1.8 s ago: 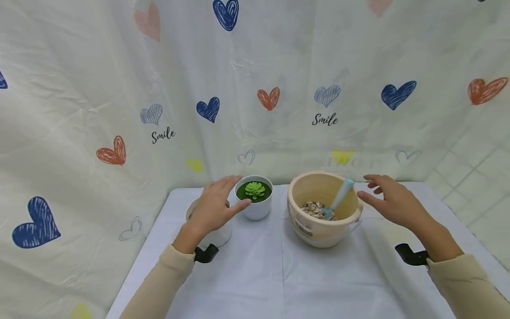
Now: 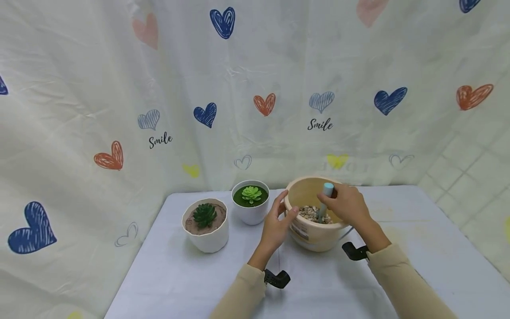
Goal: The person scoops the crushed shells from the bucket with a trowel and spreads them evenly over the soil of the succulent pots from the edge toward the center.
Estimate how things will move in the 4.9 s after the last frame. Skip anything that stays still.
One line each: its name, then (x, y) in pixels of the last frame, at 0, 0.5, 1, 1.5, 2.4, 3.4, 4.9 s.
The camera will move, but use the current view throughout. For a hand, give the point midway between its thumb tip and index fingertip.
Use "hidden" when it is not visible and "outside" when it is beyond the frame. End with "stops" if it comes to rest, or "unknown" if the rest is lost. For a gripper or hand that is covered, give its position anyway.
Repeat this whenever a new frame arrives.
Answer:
light blue trowel: (324, 204) (325, 203) (326, 203) (326, 203) (324, 200) (333, 194) (340, 193)
right hand: (331, 198) (331, 196) (333, 193) (333, 192) (341, 184) (363, 184) (374, 185)

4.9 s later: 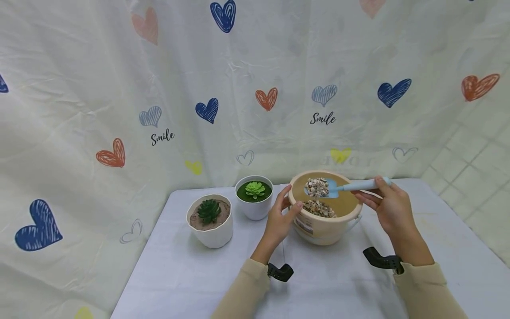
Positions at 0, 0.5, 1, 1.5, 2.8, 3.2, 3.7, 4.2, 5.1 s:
light blue trowel: (344, 188) (335, 182) (307, 177) (275, 180) (251, 191) stops
left hand: (302, 194) (285, 207) (218, 199) (205, 206) (209, 214) stops
right hand: (379, 179) (370, 171) (339, 163) (304, 166) (275, 174) (274, 175) (271, 175) stops

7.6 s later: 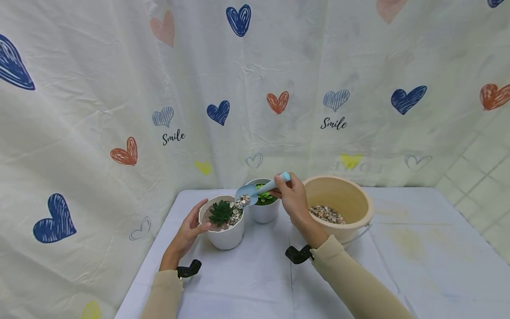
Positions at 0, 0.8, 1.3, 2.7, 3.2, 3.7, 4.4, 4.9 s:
right hand: (282, 177) (285, 177) (282, 179) (281, 186) stops

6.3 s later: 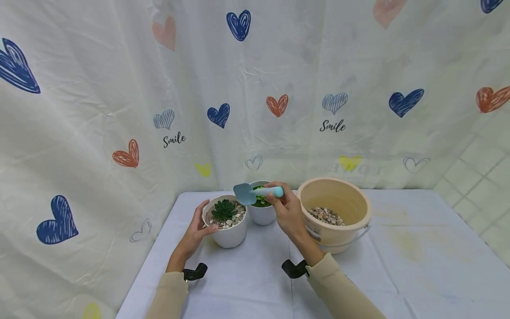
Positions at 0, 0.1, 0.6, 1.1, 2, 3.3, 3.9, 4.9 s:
light blue trowel: (257, 192) (258, 192) (264, 191) (302, 173) (335, 200) (333, 205) (332, 203) (336, 200)
left hand: (219, 214) (219, 213) (220, 214) (217, 212) (316, 206) stops
right hand: (273, 190) (274, 190) (284, 188) (333, 170) (339, 192) (341, 190) (344, 186) (355, 181)

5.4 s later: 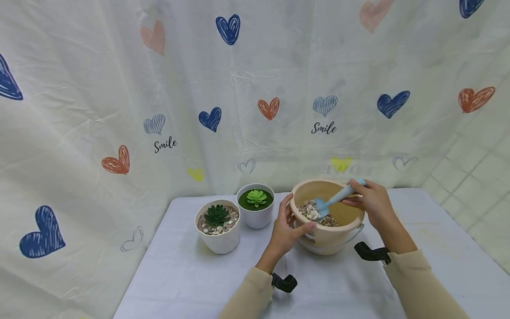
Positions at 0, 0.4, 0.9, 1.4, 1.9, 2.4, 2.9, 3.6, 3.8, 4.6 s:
light blue trowel: (331, 200) (335, 199) (337, 197) (341, 196) (336, 189) (318, 181) (295, 181) (270, 188) (268, 188) (260, 194)
right hand: (357, 182) (364, 182) (368, 182) (375, 184) (372, 178) (353, 167) (327, 166) (300, 173) (296, 173) (284, 176)

